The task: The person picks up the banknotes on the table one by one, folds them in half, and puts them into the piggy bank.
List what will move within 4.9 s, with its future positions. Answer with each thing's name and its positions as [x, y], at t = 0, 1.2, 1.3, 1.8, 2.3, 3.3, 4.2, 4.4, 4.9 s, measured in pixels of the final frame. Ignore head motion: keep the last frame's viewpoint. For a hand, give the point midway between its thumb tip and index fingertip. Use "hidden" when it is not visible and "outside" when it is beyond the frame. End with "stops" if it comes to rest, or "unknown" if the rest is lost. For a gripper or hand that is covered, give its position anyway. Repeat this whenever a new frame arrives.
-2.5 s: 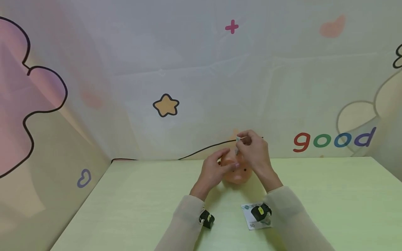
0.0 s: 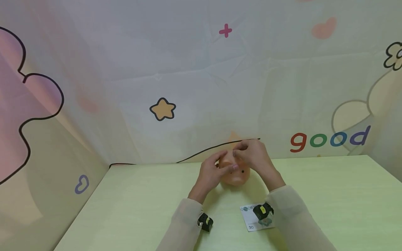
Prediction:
green 50 yuan banknote: [259, 218] [259, 218] [259, 218] [259, 218] [259, 218] [259, 218] [259, 218] [259, 218] [274, 214]
left hand: [232, 155] [232, 155] [232, 155] [232, 155] [231, 155] [234, 155] [250, 198] [250, 202] [244, 207]
right hand: [234, 150] [235, 153] [235, 153] [235, 153] [235, 153] [245, 155] [270, 185] [274, 189] [279, 195]

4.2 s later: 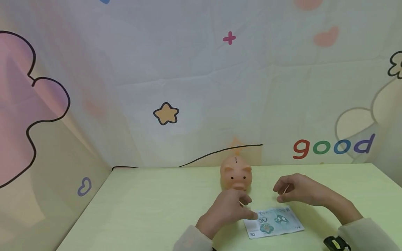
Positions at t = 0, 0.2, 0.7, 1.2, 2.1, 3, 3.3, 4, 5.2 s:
green 50 yuan banknote: [274, 222] [274, 222] [277, 222] [278, 221] [281, 228] [277, 215] [275, 204] [250, 165] [244, 162]
left hand: [252, 204] [252, 208] [246, 213] [246, 214] [250, 216] [246, 205] [245, 197] [230, 161] [234, 154]
right hand: [273, 191] [277, 196] [282, 202] [283, 203] [283, 204] [282, 194] [280, 187] [262, 158] [239, 154]

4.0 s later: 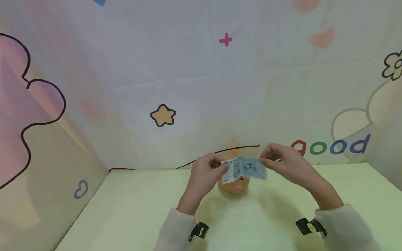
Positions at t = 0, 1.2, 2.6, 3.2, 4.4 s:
green 50 yuan banknote: [243, 169] [234, 164] [239, 161] [237, 157] [237, 158]
left hand: [228, 163] [231, 155] [234, 153] [226, 148] [224, 149]
right hand: [259, 159] [236, 155] [239, 151] [244, 148] [246, 148]

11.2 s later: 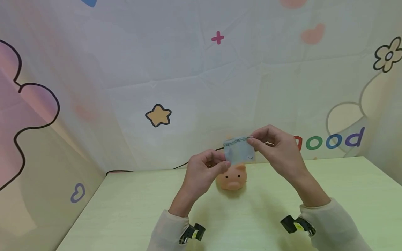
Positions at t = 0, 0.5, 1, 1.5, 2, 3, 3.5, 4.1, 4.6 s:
green 50 yuan banknote: [239, 151] [240, 148] [237, 151] [236, 153] [236, 155] [233, 158] stops
left hand: [228, 161] [227, 157] [225, 153] [225, 153] [232, 158] [230, 153] [231, 155] [228, 155] [224, 150]
right hand: [249, 139] [250, 137] [247, 140] [244, 142] [239, 145] [236, 149] stops

